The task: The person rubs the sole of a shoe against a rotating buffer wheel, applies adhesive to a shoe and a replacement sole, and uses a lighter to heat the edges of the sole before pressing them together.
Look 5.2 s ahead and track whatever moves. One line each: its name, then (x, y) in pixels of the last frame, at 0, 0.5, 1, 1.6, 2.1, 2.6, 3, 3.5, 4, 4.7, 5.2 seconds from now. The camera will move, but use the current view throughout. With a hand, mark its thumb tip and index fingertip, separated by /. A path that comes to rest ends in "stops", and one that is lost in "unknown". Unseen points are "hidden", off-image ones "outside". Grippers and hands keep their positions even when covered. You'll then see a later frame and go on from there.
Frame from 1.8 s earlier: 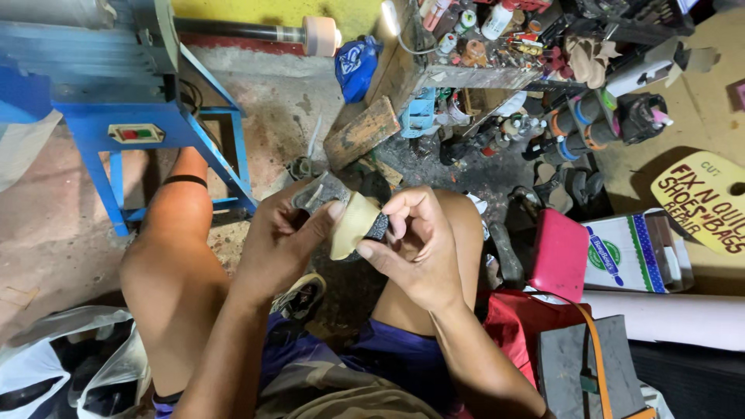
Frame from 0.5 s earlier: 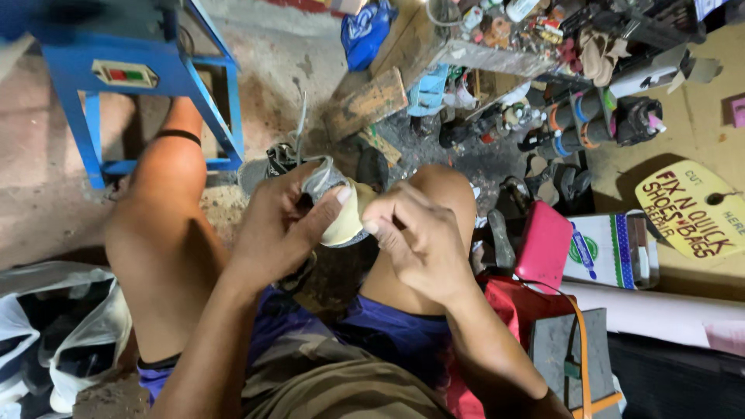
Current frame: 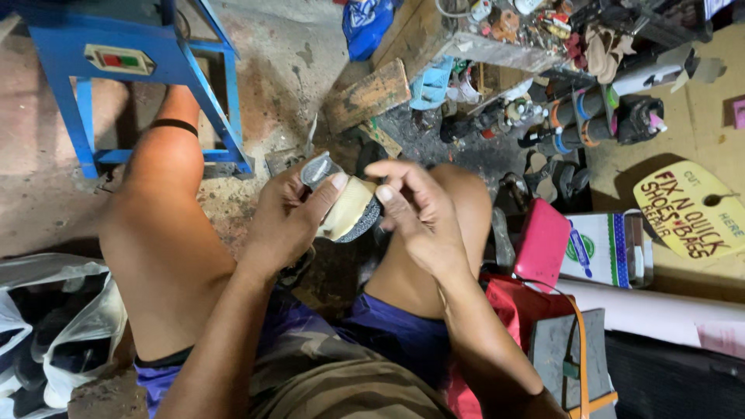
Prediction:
grey sneaker with cream midsole: (340, 207) (299, 129) (290, 49) (294, 44) (295, 41) (293, 39) (295, 34) (295, 34) (294, 46) (304, 37) (300, 33)
left hand: (340, 180)/(345, 190) (297, 77)/(303, 82) (284, 14)/(287, 14) (283, 8)/(287, 9) (283, 0)/(287, 1) (283, 1)/(287, 1) outside outside/(285, 1) (279, 5)/(281, 29) (289, 17)/(293, 33) (285, 4)/(293, 16)
right hand: (379, 191)/(371, 172) (317, 120)/(327, 92) (306, 33)/(306, 27) (308, 30)/(308, 29) (308, 25)/(308, 22) (309, 25)/(309, 20) (313, 26)/(309, 16) (312, 26)/(306, 19) (310, 50)/(306, 15) (328, 44)/(315, 16) (319, 28)/(308, 25)

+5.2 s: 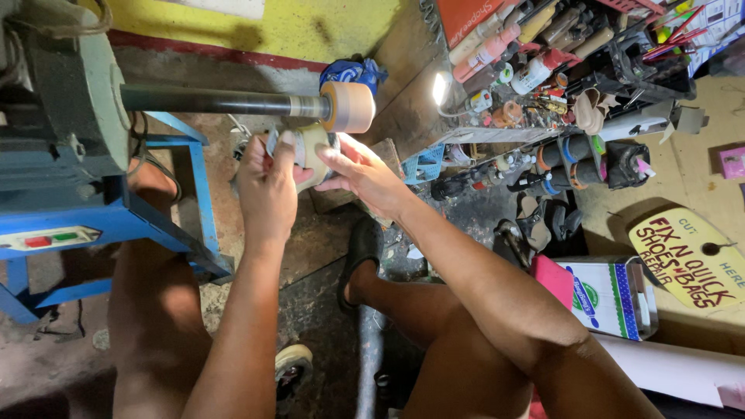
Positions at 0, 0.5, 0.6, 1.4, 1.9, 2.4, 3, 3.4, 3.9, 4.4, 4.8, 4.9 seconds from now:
grey sneaker with cream midsole: (303, 155) (299, 148) (298, 148) (307, 157) (307, 170) (303, 178) (307, 176) (307, 173) (310, 160) (311, 169) (306, 177) (305, 177)
left hand: (287, 134)/(294, 140) (278, 119)/(288, 130) (280, 120)/(288, 131) (295, 145)/(301, 148) (294, 142)/(297, 152) (281, 124)/(286, 143) (287, 126)/(294, 141) (287, 135)/(290, 152) (300, 147)/(307, 154) (299, 144)/(303, 149) (288, 126)/(296, 140) (288, 124)/(295, 137)
right hand: (324, 149)/(309, 136) (319, 137)/(303, 135) (320, 138)/(304, 135) (322, 187)/(315, 133) (324, 158)/(308, 145) (319, 141)/(303, 148) (325, 143)/(310, 145) (323, 158)/(309, 144) (338, 163)/(322, 135) (329, 150)/(313, 141) (325, 137)/(306, 140) (326, 134)/(305, 140)

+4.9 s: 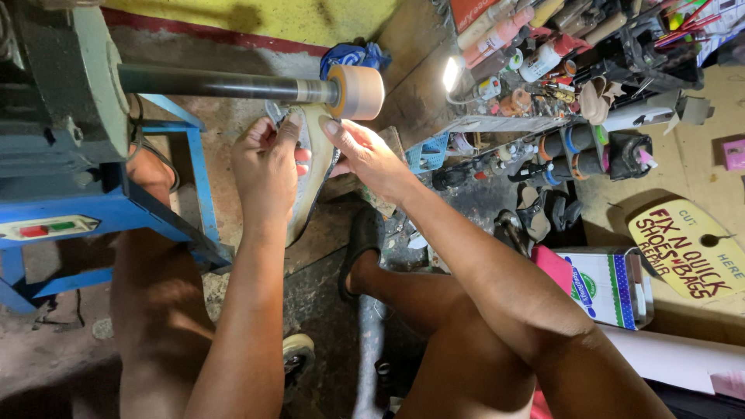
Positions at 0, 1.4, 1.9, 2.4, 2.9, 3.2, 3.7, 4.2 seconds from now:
grey sneaker with cream midsole: (311, 169) (297, 136) (309, 148) (310, 143) (314, 141) (314, 143) (299, 137) (296, 157)
left hand: (294, 114)/(302, 128) (311, 142)/(314, 142) (299, 126)/(304, 142) (300, 109)/(305, 131) (304, 112)/(311, 130) (308, 122)/(312, 133) (306, 142)/(312, 145) (295, 145)/(307, 150)
right hand: (333, 125)/(310, 131) (343, 170)/(329, 117) (324, 156)/(311, 129) (324, 143)/(311, 133) (330, 145)/(317, 126) (332, 154)/(320, 124) (336, 173)/(324, 121) (336, 147)/(319, 136)

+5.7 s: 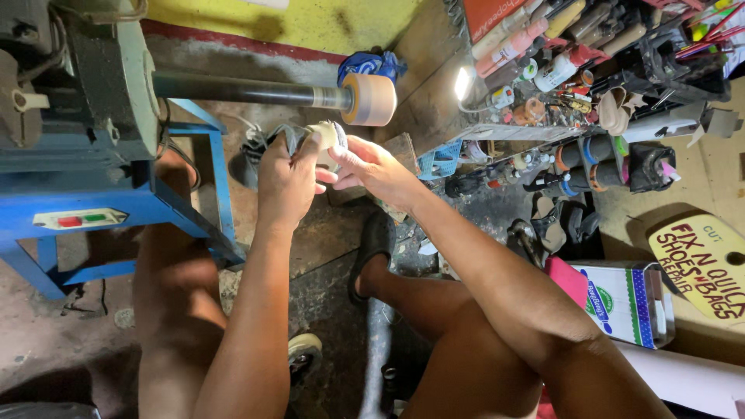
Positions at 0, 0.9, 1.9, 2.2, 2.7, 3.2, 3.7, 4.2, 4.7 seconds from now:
grey sneaker with cream midsole: (303, 144) (303, 136) (301, 135) (302, 134) (291, 126) (294, 127) (301, 126) (303, 136) (299, 139)
left hand: (317, 133)/(323, 138) (323, 134)/(324, 132) (317, 148)/(321, 139) (315, 156)/(319, 143) (318, 164)/(321, 154) (311, 176)/(318, 166) (317, 182)/(323, 171) (312, 174)/(317, 162) (313, 171)/(318, 161)
right hand: (335, 150)/(320, 146) (341, 151)/(329, 138) (336, 163)/(327, 136) (338, 170)/(330, 136) (345, 165)/(334, 139) (347, 169)/(342, 152) (347, 175)/(346, 156) (345, 181)/(342, 155) (344, 163)/(344, 162)

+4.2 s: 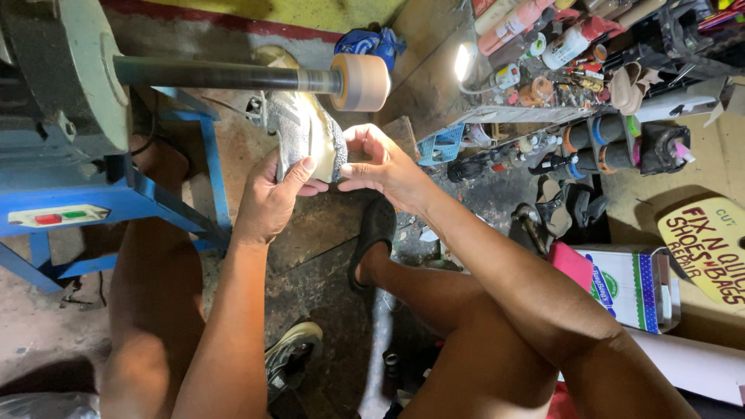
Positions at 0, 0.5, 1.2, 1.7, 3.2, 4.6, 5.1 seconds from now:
grey sneaker with cream midsole: (300, 119) (296, 121) (301, 119) (299, 114) (266, 208) (291, 254) (301, 260)
left hand: (310, 160)/(317, 147) (311, 156)/(317, 145) (316, 154)/(322, 142) (313, 142)/(318, 134) (276, 231)/(278, 223) (298, 281)/(289, 283) (307, 282)/(300, 284)
right hand: (346, 167)/(343, 139) (345, 148)/(345, 146) (343, 152)/(340, 136) (334, 151)/(325, 133) (140, 233)/(95, 201) (587, 57)/(591, 53) (574, 62)/(575, 55)

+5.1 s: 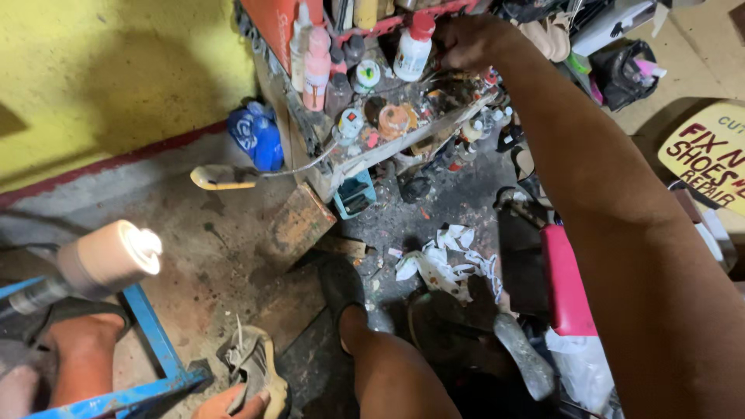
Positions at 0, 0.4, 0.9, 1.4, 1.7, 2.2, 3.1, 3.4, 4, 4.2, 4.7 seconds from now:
grey sneaker with cream midsole: (253, 370) (250, 368) (251, 359) (176, 408) outside outside outside outside outside outside outside
orange-red lighter: hidden hidden (476, 51) (258, 353) outside outside outside outside outside outside outside
left hand: (261, 394)/(261, 394) (261, 389)/(259, 383) (258, 374)/(259, 383) outside outside outside outside outside outside outside outside
right hand: (445, 65)/(447, 54) (452, 61)/(450, 48) (480, 59)/(485, 54) (289, 364)/(249, 330) outside outside outside outside outside outside outside

